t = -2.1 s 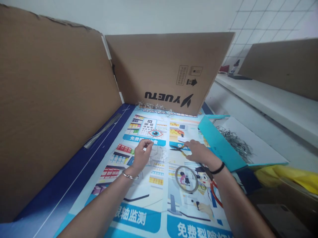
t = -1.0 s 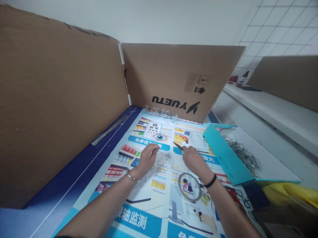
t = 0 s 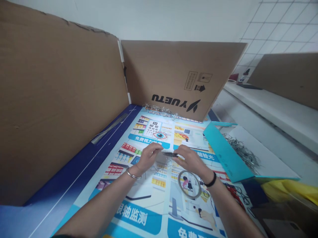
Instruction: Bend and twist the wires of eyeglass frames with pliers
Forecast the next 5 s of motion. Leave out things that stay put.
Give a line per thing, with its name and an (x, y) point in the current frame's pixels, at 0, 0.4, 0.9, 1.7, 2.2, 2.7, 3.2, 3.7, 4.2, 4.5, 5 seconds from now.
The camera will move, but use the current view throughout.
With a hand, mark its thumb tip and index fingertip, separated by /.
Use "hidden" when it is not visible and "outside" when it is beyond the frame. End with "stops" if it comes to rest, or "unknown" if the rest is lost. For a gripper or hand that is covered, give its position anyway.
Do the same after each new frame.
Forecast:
yellow-handled pliers: (172, 155) (173, 155) (174, 154) (174, 155) (174, 153) (181, 151) (181, 153) (173, 164) (154, 169) (149, 162) (163, 151)
thin wire eyeglass frame: (160, 160) (161, 159) (162, 159) (163, 159) (161, 158) (155, 153) (155, 154) (156, 154) (149, 149) (139, 147) (147, 154)
left hand: (159, 149)/(163, 150) (159, 149)/(163, 150) (160, 148)/(163, 150) (160, 149)/(163, 150) (158, 147)/(160, 147) (151, 142)/(151, 142) (151, 144)/(151, 143) (153, 143)/(153, 143) (148, 134)/(149, 135) (135, 136)/(137, 137) (144, 146)/(143, 142)
right hand: (174, 159)/(174, 154) (174, 158)/(173, 155) (175, 158)/(174, 155) (175, 158)/(174, 155) (175, 156)/(176, 154) (182, 155)/(184, 151) (182, 155)/(183, 153) (176, 166)/(178, 164) (154, 172)/(159, 170) (147, 163)/(153, 162) (160, 152)/(166, 152)

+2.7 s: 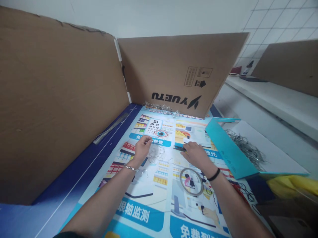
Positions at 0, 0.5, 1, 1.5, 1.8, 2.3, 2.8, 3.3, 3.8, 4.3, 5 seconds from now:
yellow-handled pliers: (182, 149) (182, 151) (174, 162) (155, 168) (150, 161) (163, 149) (166, 147) (169, 146) (168, 146) (167, 147) (167, 148)
thin wire eyeglass frame: (156, 151) (156, 153) (157, 153) (149, 148) (140, 146) (148, 153) (147, 150) (157, 150) (155, 149) (158, 152) (156, 153)
left hand: (151, 140)/(152, 141) (152, 143)/(152, 142) (153, 142)/(154, 142) (148, 133)/(149, 134) (135, 135)/(137, 137) (145, 145)/(144, 141) (137, 144)/(139, 146) (150, 145)/(151, 147) (152, 143)/(152, 143) (153, 149)/(155, 148) (153, 147)/(152, 148)
right hand: (183, 153)/(185, 149) (184, 153)/(185, 151) (177, 164)/(179, 162) (155, 170)/(160, 169) (148, 162)/(154, 160) (161, 151)/(167, 151) (164, 150)/(168, 149) stops

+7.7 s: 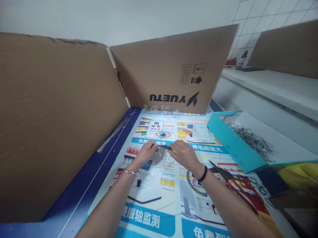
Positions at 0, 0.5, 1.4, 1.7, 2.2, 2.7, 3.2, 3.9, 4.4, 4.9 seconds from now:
yellow-handled pliers: (169, 149) (171, 146) (182, 149) (191, 146) stops
thin wire eyeglass frame: (159, 153) (160, 152) (163, 155) stops
left hand: (157, 145)/(156, 149) (160, 147)/(159, 151) (160, 147)/(161, 151) (164, 150)/(167, 153) (163, 148)/(163, 147) (163, 148)/(162, 147) (161, 149)/(161, 148) (163, 148)/(161, 152) (162, 148)/(163, 152) (162, 148)/(160, 152)
right hand: (170, 150)/(170, 148) (170, 149)/(170, 147) (178, 151)/(179, 146) (167, 149)/(166, 152) (169, 153)/(170, 157) (167, 158)/(168, 160) (169, 154)/(170, 157) stops

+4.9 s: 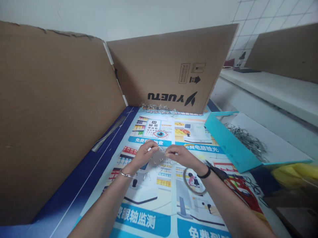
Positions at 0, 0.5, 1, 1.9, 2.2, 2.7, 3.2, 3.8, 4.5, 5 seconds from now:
yellow-handled pliers: (189, 145) (189, 145) (189, 145) (189, 145) (189, 145) (189, 145) (189, 145) (189, 145) (180, 149) (180, 151)
left hand: (159, 147)/(157, 151) (158, 147)/(160, 150) (159, 148)/(157, 151) (160, 148)/(159, 152) (160, 148)/(158, 152) (160, 148)/(158, 152) (161, 150)/(159, 153) (162, 152)/(162, 155) (159, 149)/(159, 152) (160, 150)/(159, 153)
right hand: (166, 155)/(167, 158) (166, 154)/(167, 158) (166, 155)/(167, 159) (165, 153)/(162, 155) (166, 152)/(162, 153) (166, 153)/(163, 154) (165, 152)/(163, 154) (165, 150)/(164, 153) (184, 155)/(180, 148) (186, 154)/(183, 150)

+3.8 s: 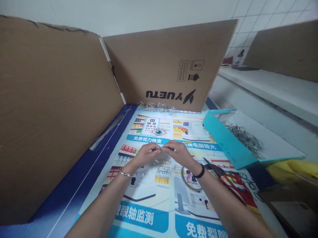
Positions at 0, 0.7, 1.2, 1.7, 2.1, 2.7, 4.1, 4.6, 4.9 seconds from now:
yellow-handled pliers: (186, 144) (178, 147) (178, 148) (176, 149) (177, 148) (169, 149) stops
right hand: (163, 148)/(162, 151) (182, 152)/(178, 146) (184, 152)/(181, 148) (183, 152)/(180, 149) (180, 150)/(181, 150) (169, 153)/(171, 149) stops

